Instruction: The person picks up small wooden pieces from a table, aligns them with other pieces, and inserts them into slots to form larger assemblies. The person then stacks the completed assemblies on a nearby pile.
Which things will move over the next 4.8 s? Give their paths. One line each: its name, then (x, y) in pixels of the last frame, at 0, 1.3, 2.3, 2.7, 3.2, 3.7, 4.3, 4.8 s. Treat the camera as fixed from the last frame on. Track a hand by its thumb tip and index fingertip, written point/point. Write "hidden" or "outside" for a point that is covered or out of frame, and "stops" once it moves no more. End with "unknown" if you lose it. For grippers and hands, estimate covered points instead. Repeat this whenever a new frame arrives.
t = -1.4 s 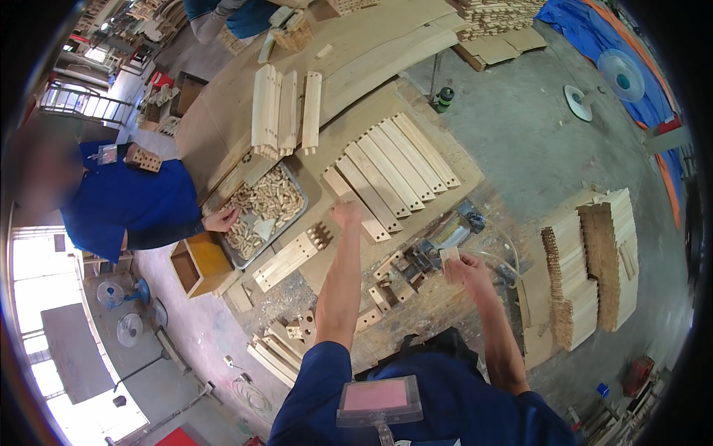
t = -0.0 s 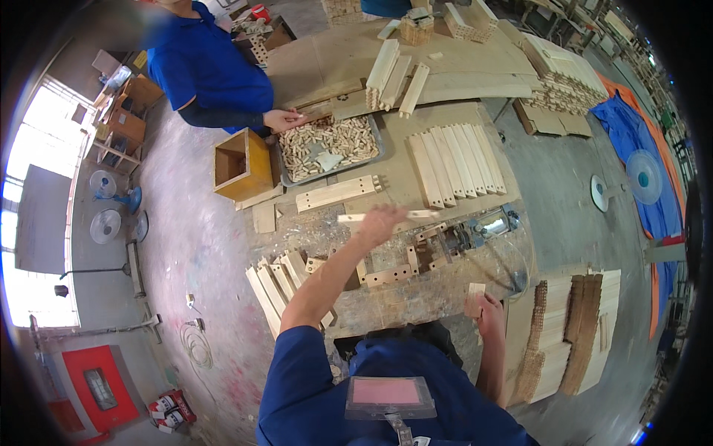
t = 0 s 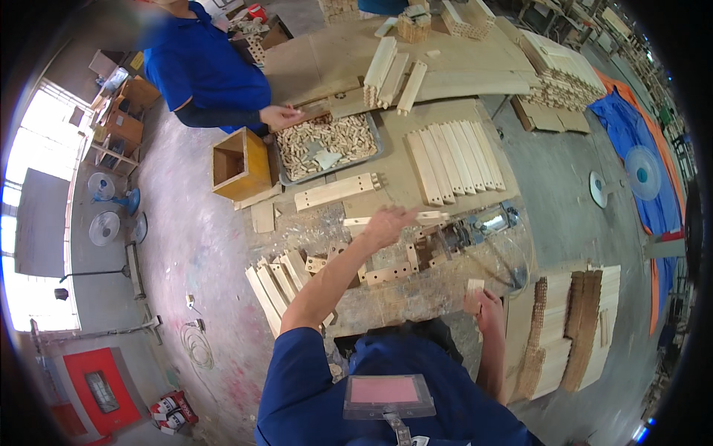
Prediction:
small wooden block: (475, 293) (490, 317) (469, 288) (458, 274) (459, 270) (452, 255) (461, 246) (460, 253)
drilled wooden slat: (396, 219) (390, 259) (386, 263) (387, 261) (405, 262) (403, 248) (404, 177) (410, 173)
left hand: (394, 225)/(409, 211) (408, 276)/(409, 241) (408, 278)/(405, 243) (412, 277)/(408, 243) (427, 273)/(431, 248) (419, 252)/(416, 223) (404, 173)/(394, 170) (341, 201)/(332, 191)
right hand: (478, 288)/(472, 285) (496, 311)/(490, 308) (473, 282)/(468, 280) (463, 268)/(457, 266) (463, 263)/(456, 261) (456, 249)/(450, 249) (464, 243)/(458, 243) (465, 249)/(458, 249)

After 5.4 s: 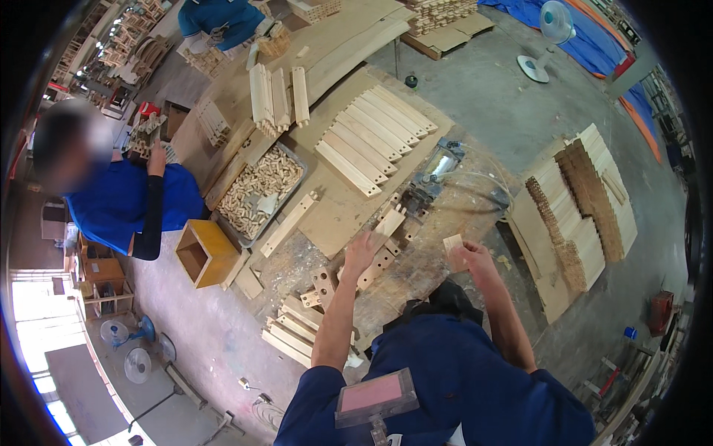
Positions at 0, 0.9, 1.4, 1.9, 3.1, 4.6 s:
small wooden block: (455, 252) (441, 236) (440, 232) (440, 219) (438, 196) (455, 241)
drilled wooden slat: (372, 242) (370, 254) (367, 257) (385, 244) (341, 169) (344, 167)
left hand: (372, 238)/(371, 231) (379, 246)/(370, 251) (378, 243)/(370, 249) (400, 233)/(385, 245) (340, 172)/(329, 171) (299, 224)/(293, 216)
right hand: (458, 246)/(451, 245) (444, 228)/(438, 229) (441, 226)/(435, 224) (443, 214)/(437, 211) (439, 190)/(433, 191) (457, 237)/(450, 236)

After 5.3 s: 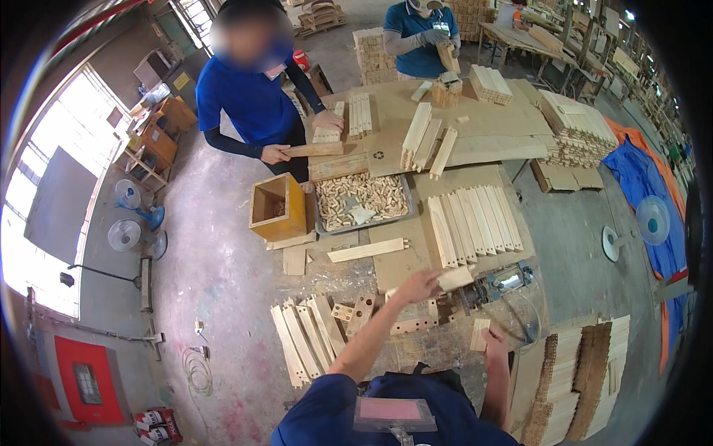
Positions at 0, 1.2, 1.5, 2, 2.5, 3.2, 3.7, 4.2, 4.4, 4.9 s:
small wooden block: (480, 333) (467, 347) (464, 342) (468, 351) (467, 329) (471, 329) (466, 300) (454, 302) (465, 299) (474, 305)
drilled wooden slat: (429, 285) (408, 313) (409, 313) (409, 314) (409, 315) (408, 312) (414, 302) (404, 302) (412, 292) (424, 293)
left hand: (435, 279)/(439, 267) (424, 332)/(423, 298) (425, 331)/(425, 296) (422, 332)/(421, 300) (420, 331)/(421, 298) (425, 323)/(419, 296) (427, 316)/(426, 288) (414, 315)/(413, 290) (425, 300)/(417, 278) (433, 291)/(426, 287)
right hand: (481, 328)/(478, 323) (472, 341)/(467, 338) (470, 336)/(464, 333) (472, 345)/(467, 341) (471, 322)/(465, 320) (475, 322)/(470, 319) (471, 296)/(467, 293) (457, 295)/(452, 295) (470, 293)/(464, 293) (478, 301)/(472, 300)

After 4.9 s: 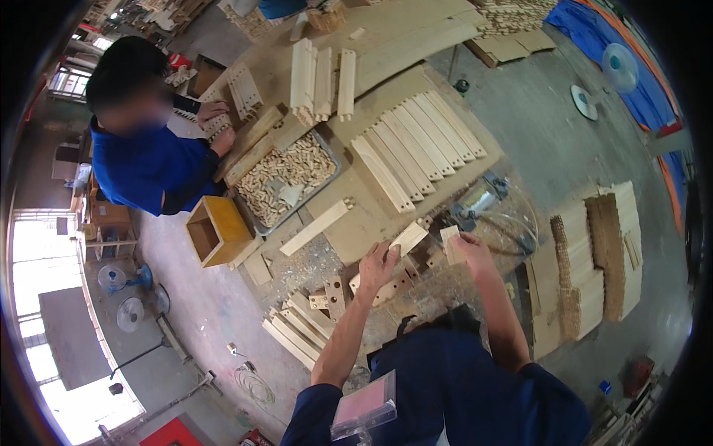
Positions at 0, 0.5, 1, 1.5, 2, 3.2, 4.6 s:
small wooden block: (452, 244) (473, 284) (464, 273) (472, 275) (466, 264) (406, 170) (492, 291)
drilled wooden slat: (390, 254) (388, 271) (386, 272) (389, 273) (387, 270) (379, 174) (379, 174)
drilled wooden slat: (316, 226) (316, 226) (316, 226) (316, 226) (316, 226) (315, 232) (389, 272)
left hand: (399, 248)/(391, 244) (399, 263)/(392, 261) (399, 265)/(390, 265) (402, 263)/(392, 264) (403, 267)/(384, 250) (332, 228)/(319, 210) (414, 276)/(390, 250)
right hand: (455, 239)/(449, 238) (479, 278)/(472, 275) (470, 267)/(464, 265) (474, 267)/(469, 266) (467, 257)/(462, 253) (407, 163)/(409, 168) (497, 284)/(491, 284)

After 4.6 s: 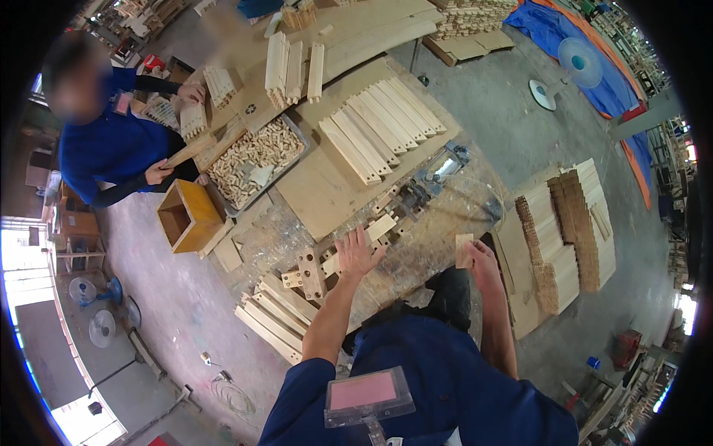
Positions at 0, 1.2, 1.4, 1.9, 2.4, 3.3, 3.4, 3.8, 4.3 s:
small wooden block: (465, 250) (432, 202) (408, 211) (397, 192) (402, 124) (387, 119) (382, 127) (412, 257) (405, 261)
drilled wooden slat: (359, 244) (360, 232) (352, 243) (353, 236) (366, 144) (371, 139) stops
left hand: (384, 246)/(358, 223) (381, 228)/(363, 211) (376, 240)/(359, 219) (372, 231)/(353, 213) (368, 130)/(351, 136) (349, 155)/(344, 161) (340, 169)/(328, 171) (348, 238)/(334, 236) (327, 245)/(318, 238)
right hand: (468, 242)/(463, 243) (431, 194)/(427, 195) (405, 205)/(402, 207) (395, 191)/(391, 193) (398, 125)/(397, 130) (381, 124)/(384, 130) (380, 131)/(382, 137) (408, 266)/(405, 262) (407, 257)/(405, 251)

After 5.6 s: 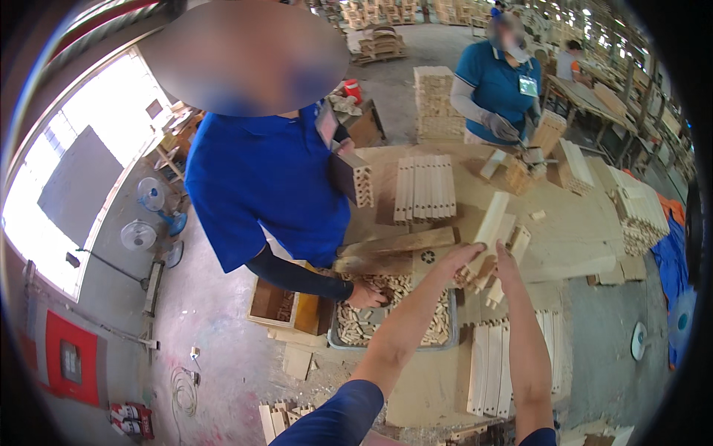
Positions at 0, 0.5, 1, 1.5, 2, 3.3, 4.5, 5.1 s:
bundle of wooden slats: (488, 237) (486, 240) (483, 242) (468, 267) (415, 405) (398, 376) stops
drilled wooden slat: (513, 260) (513, 260) (513, 260) (513, 260) (513, 260) (488, 298) outside outside
left hand: (489, 245)/(486, 253) (485, 242)/(487, 248) (489, 240)/(486, 246) (476, 282)/(471, 270) (428, 417)/(423, 401) (407, 433)/(402, 417) (433, 444)/(433, 435) outside/(424, 440)
right hand: (502, 244)/(501, 248) (488, 251)/(487, 253) (497, 235)/(489, 245) (480, 270)/(490, 273) (417, 409)/(426, 373) (485, 354)/(493, 332) outside outside

